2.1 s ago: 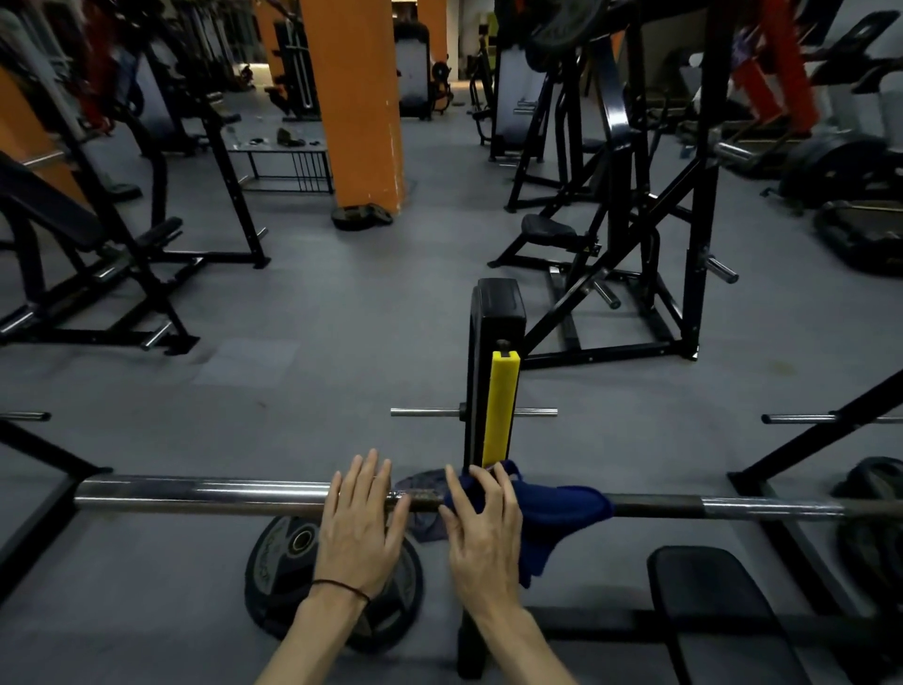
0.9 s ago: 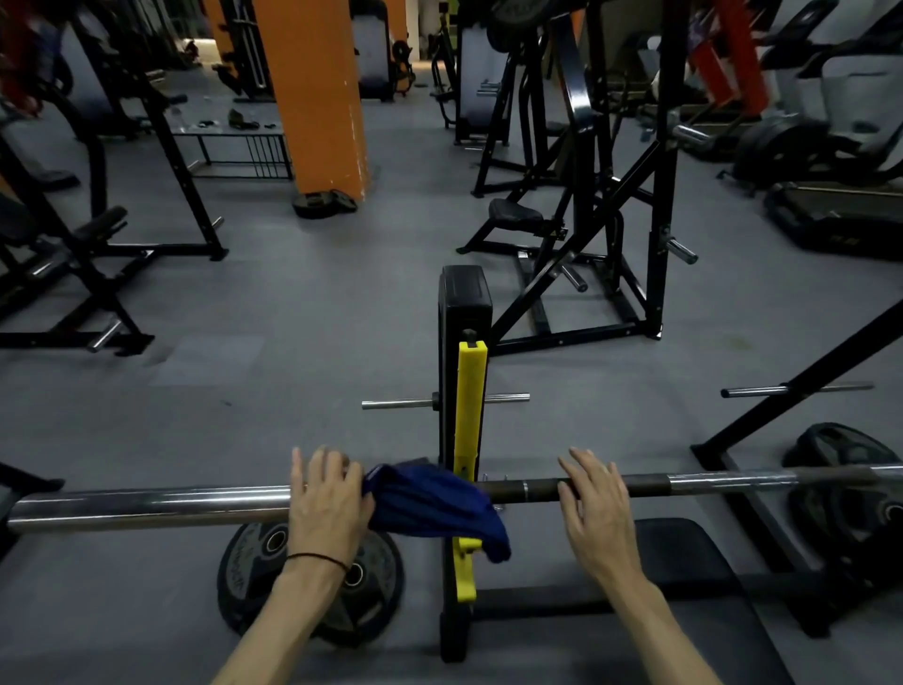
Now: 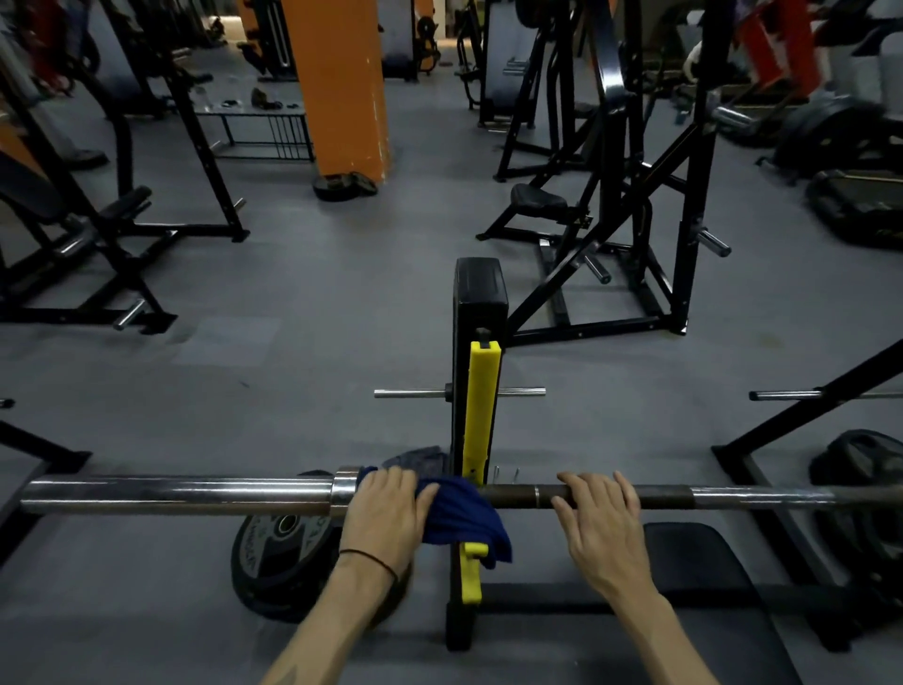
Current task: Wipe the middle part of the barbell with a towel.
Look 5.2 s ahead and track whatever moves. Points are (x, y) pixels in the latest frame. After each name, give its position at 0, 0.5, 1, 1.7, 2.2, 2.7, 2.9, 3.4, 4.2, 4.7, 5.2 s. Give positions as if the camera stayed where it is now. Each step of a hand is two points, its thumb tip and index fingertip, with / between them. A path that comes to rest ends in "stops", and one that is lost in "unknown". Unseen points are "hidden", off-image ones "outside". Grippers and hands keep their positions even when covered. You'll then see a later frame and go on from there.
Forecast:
left hand: (433, 479)/(412, 503) (428, 482)/(407, 503) (434, 485)/(406, 501) (439, 492)/(407, 500) (498, 510)/(444, 455) (479, 544)/(435, 479) (484, 532)/(429, 476) (487, 523)/(436, 462) (491, 535)/(446, 471) (459, 509)/(403, 459) (520, 549)/(465, 474)
right hand: (560, 496)/(565, 480) (535, 466)/(544, 489) (539, 469)/(540, 473) (522, 483)/(534, 479) (519, 488)/(534, 490) (508, 503)/(531, 485) (510, 498)/(532, 489) (501, 478)/(535, 498) (510, 501)/(534, 487) stops

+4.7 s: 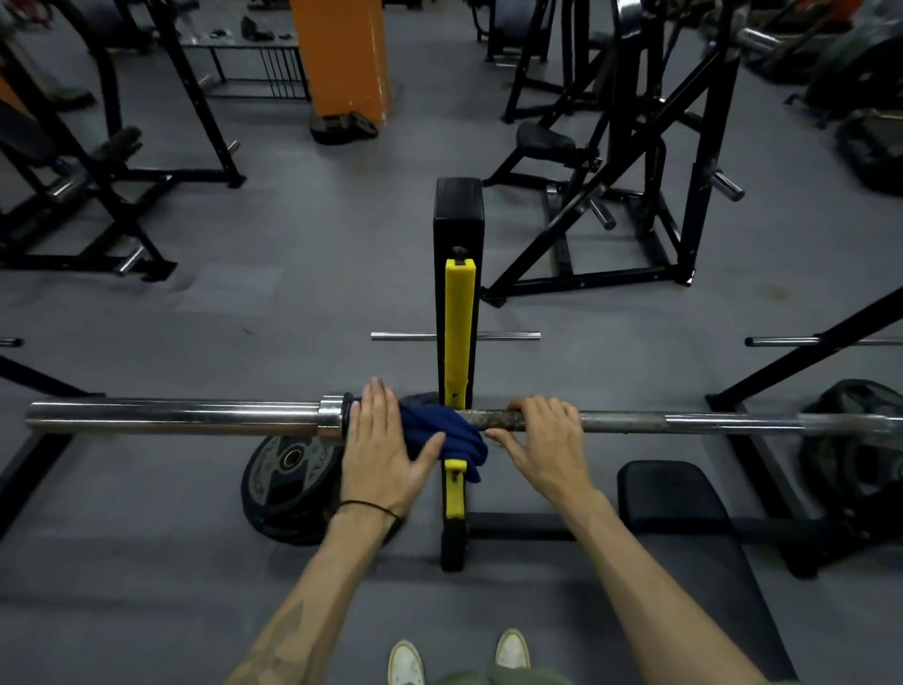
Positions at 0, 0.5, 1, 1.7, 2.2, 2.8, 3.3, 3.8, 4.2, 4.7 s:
left hand: (439, 429)/(387, 385) (495, 464)/(447, 399) (440, 448)/(394, 391) (468, 455)/(421, 393) (456, 439)/(395, 397) (432, 443)/(378, 395) (501, 466)/(446, 409) (442, 457)/(392, 398) (435, 446)/(378, 400) (495, 470)/(437, 413)
right hand: (488, 424)/(513, 415) (492, 425)/(515, 417) (493, 423)/(516, 417) (498, 428)/(514, 407) (497, 424)/(513, 410) (500, 428)/(519, 413) (509, 393)/(509, 398) (516, 394)/(512, 400) (511, 399)/(521, 413) (500, 424)/(529, 418)

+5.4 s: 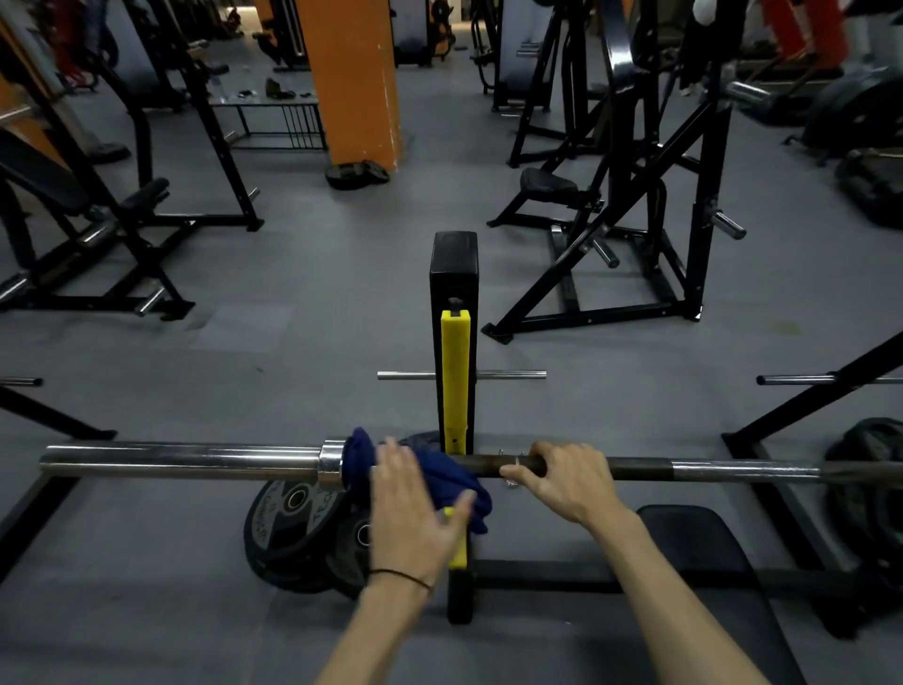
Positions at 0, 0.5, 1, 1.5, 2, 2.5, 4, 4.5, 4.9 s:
dark blue towel: (423, 477) (423, 473) (431, 474) (431, 468) (533, 477) (554, 484) (544, 488) (577, 482) (591, 483)
left hand: (470, 490)/(408, 448) (536, 526)/(477, 466) (407, 490)/(374, 439) (413, 483)/(381, 430) (427, 488)/(393, 436) (432, 460)/(417, 467) (423, 446)/(409, 473) (420, 443)/(403, 480) (425, 450)/(419, 465)
right hand: (504, 465)/(536, 462) (507, 463)/(532, 467) (453, 507)/(451, 466) (428, 524)/(445, 465) (545, 499)/(563, 454) (469, 469)/(476, 439) (560, 460)/(570, 452) (514, 450)/(521, 448) (513, 446)/(522, 450)

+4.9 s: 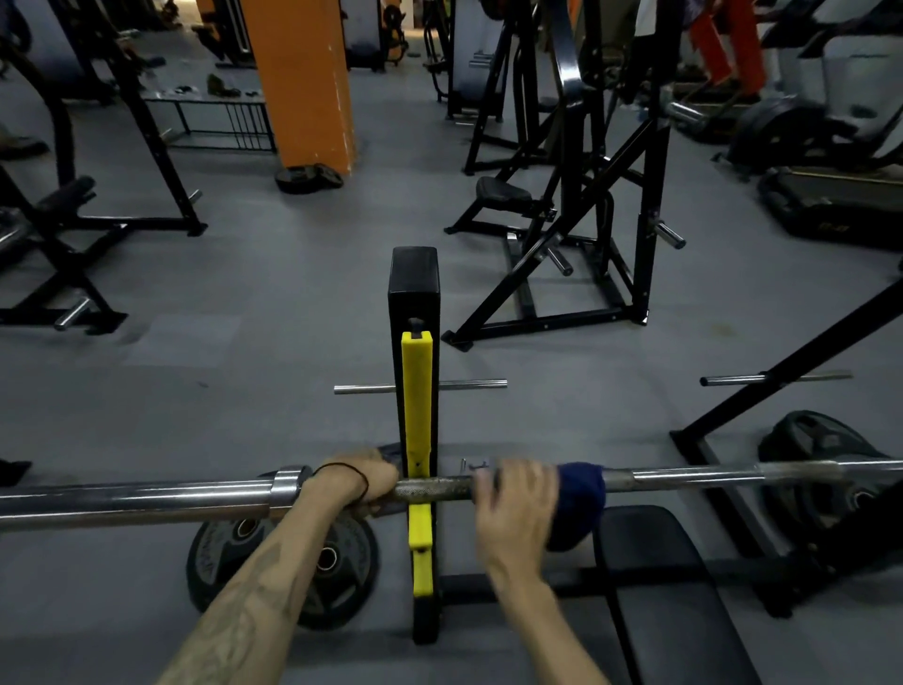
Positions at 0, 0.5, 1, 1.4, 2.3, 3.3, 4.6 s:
dark blue towel: (559, 500) (538, 498) (507, 490) (503, 494) (485, 490) (501, 493) (472, 486)
left hand: (388, 474)/(381, 490) (389, 514)/(379, 474) (358, 525)/(371, 495) (352, 542)/(363, 500) (379, 510)/(381, 482) (401, 501)/(375, 449) (405, 500)/(383, 457)
right hand: (479, 466)/(488, 468) (421, 513)/(453, 465) (441, 511)/(455, 462) (421, 514)/(442, 466) (467, 503)/(485, 454) (425, 522)/(447, 464) (426, 523)/(447, 465)

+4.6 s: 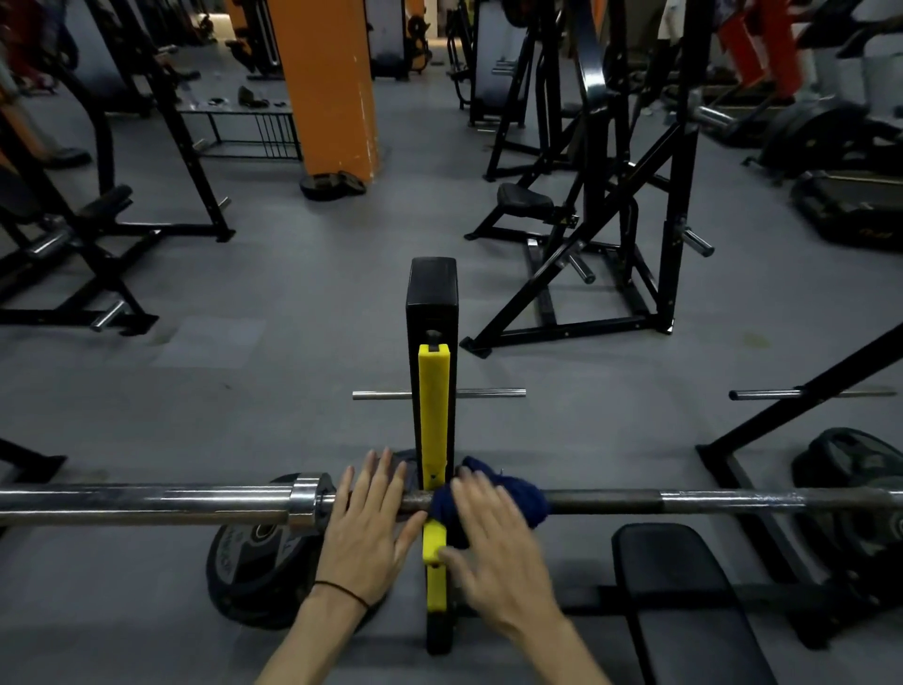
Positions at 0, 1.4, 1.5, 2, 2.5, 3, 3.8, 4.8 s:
dark blue towel: (488, 501) (558, 525) (585, 520) (566, 517) (537, 517) (527, 512) (526, 515) (591, 519)
left hand: (420, 513)/(398, 468) (430, 500)/(387, 504) (436, 490)/(390, 503) (426, 487)/(401, 496) (417, 514)/(398, 472) (413, 518)/(396, 482) (436, 501)/(399, 504) (418, 489)/(385, 465)
right hand: (441, 538)/(464, 478) (554, 507)/(577, 473) (505, 506)/(541, 471) (456, 510)/(493, 470) (451, 546)/(475, 482) (528, 518)/(550, 468) (522, 528)/(540, 473) (505, 499)/(547, 466)

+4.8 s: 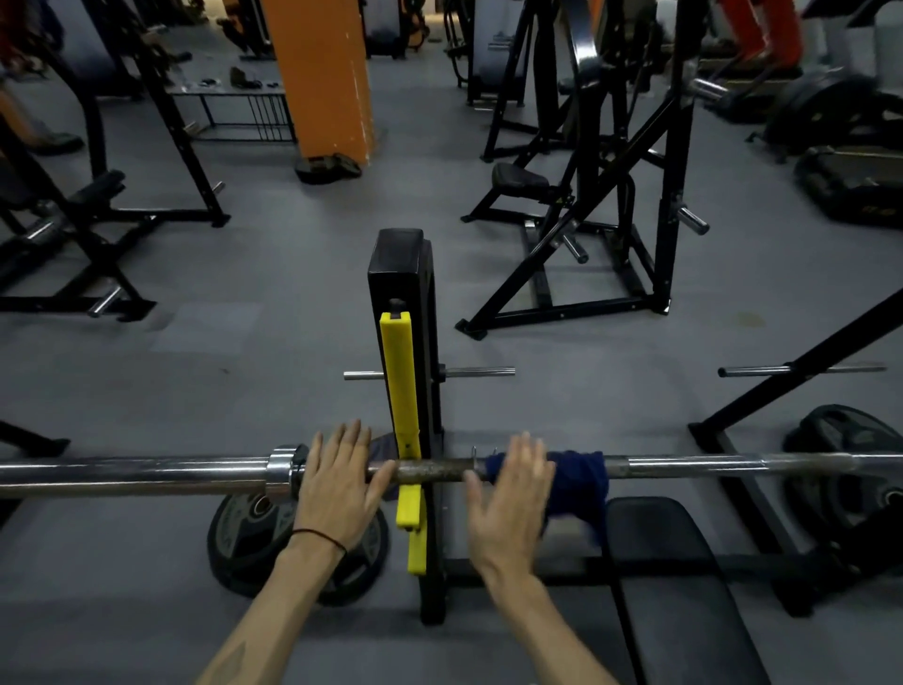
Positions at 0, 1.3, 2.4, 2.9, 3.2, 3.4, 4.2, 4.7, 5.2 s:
dark blue towel: (557, 484) (599, 484) (567, 477) (548, 478) (523, 477) (518, 481) (485, 484) (485, 488) (511, 483)
steel barbell: (440, 470) (445, 471) (465, 471) (470, 471) (470, 471) (470, 471) (503, 471) (505, 469) (516, 468)
left hand: (392, 458)/(364, 437) (419, 450)/(396, 447) (477, 486)/(465, 432) (475, 488)/(461, 436) (455, 491)/(446, 442) (493, 487)/(478, 436) (611, 487)/(564, 439) (622, 506)/(570, 446) (624, 519)/(570, 451)
right hand: (475, 466)/(518, 436) (516, 462)/(547, 438) (569, 479)/(590, 436) (533, 479)/(563, 437) (469, 504)/(478, 445) (534, 487)/(545, 436) (667, 433)/(675, 465) (662, 440)/(667, 461) (657, 442)/(663, 457)

